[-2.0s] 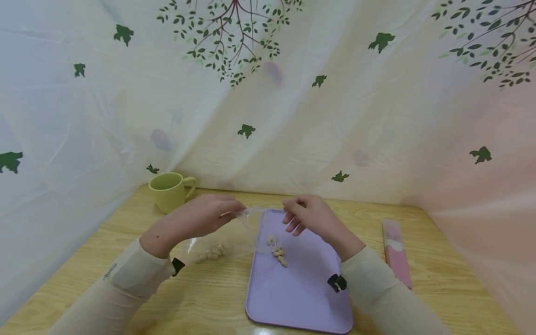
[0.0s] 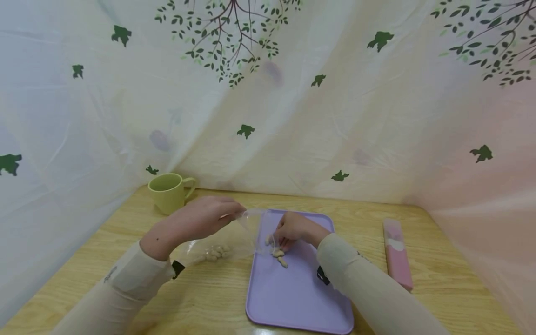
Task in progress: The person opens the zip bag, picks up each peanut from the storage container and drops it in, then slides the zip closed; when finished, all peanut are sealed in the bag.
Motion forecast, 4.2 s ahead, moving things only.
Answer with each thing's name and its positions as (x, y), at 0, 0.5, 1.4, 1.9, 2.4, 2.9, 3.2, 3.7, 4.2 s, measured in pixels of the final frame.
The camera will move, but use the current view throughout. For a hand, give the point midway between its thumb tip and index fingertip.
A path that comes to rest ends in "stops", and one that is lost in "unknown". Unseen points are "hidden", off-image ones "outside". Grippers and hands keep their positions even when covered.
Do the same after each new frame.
peanut in shell: (275, 242) (275, 242) (275, 226) (263, 234) hidden hidden hidden hidden hidden
right hand: (276, 241) (277, 241) (277, 223) (266, 231) (268, 222) (282, 203) (275, 216) (272, 237) (270, 242)

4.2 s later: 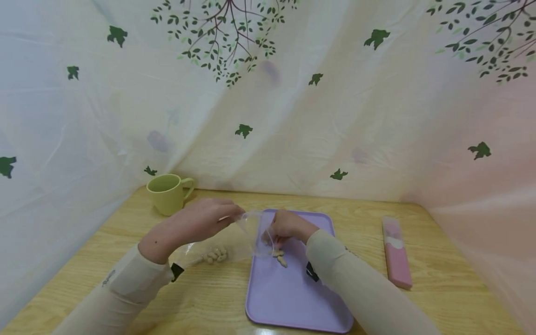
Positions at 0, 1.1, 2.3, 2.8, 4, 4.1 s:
peanut in shell: (268, 241) (282, 219) (263, 237) hidden hidden hidden
right hand: (269, 241) (282, 216) (268, 238) (278, 213) (280, 255) (280, 256)

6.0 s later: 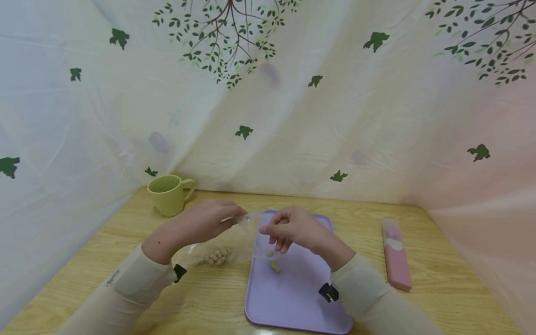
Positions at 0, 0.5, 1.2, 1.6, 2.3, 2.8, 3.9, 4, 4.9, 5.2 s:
peanut in shell: (271, 253) (271, 253) (271, 253) (271, 253) (272, 253) (272, 252) (283, 231) (283, 231) hidden hidden
right hand: (265, 234) (270, 226) (280, 218) (273, 236) (275, 254) (276, 253) (285, 237) (285, 238) (283, 232) (284, 233)

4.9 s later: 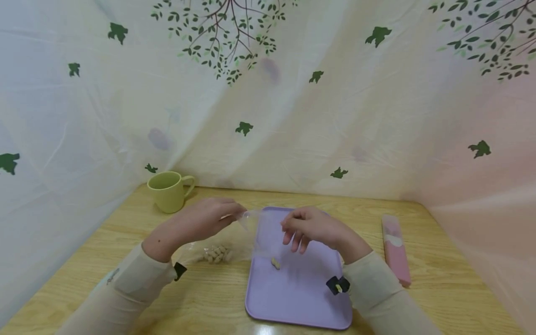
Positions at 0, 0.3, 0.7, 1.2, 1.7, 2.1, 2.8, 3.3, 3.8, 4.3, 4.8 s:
peanut in shell: (276, 263) (276, 263) (276, 263) (274, 263) (287, 248) (275, 237) hidden hidden hidden hidden hidden
left hand: (243, 217) (242, 216) (241, 215) (241, 217) (240, 218) (241, 219) (244, 218) (238, 207) (237, 209) (238, 211) (234, 177)
right hand: (283, 228) (285, 230) (279, 260) (279, 267) (290, 254) (277, 244) (266, 237) (269, 239) (271, 224) (276, 219) (268, 217)

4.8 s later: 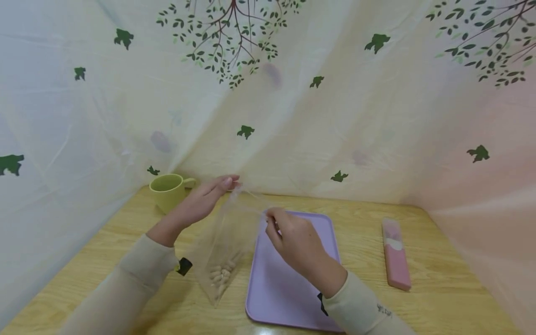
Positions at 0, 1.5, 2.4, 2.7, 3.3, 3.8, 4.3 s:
clear plastic zip bag: (226, 244) (227, 238) (228, 242) (227, 242) (228, 248) (219, 249) (217, 250)
left hand: (236, 179) (216, 183) (212, 193) (217, 198) (226, 210) (233, 212) (233, 213)
right hand: (269, 218) (279, 224) (282, 233) (273, 232) (266, 232) (248, 226) (247, 228)

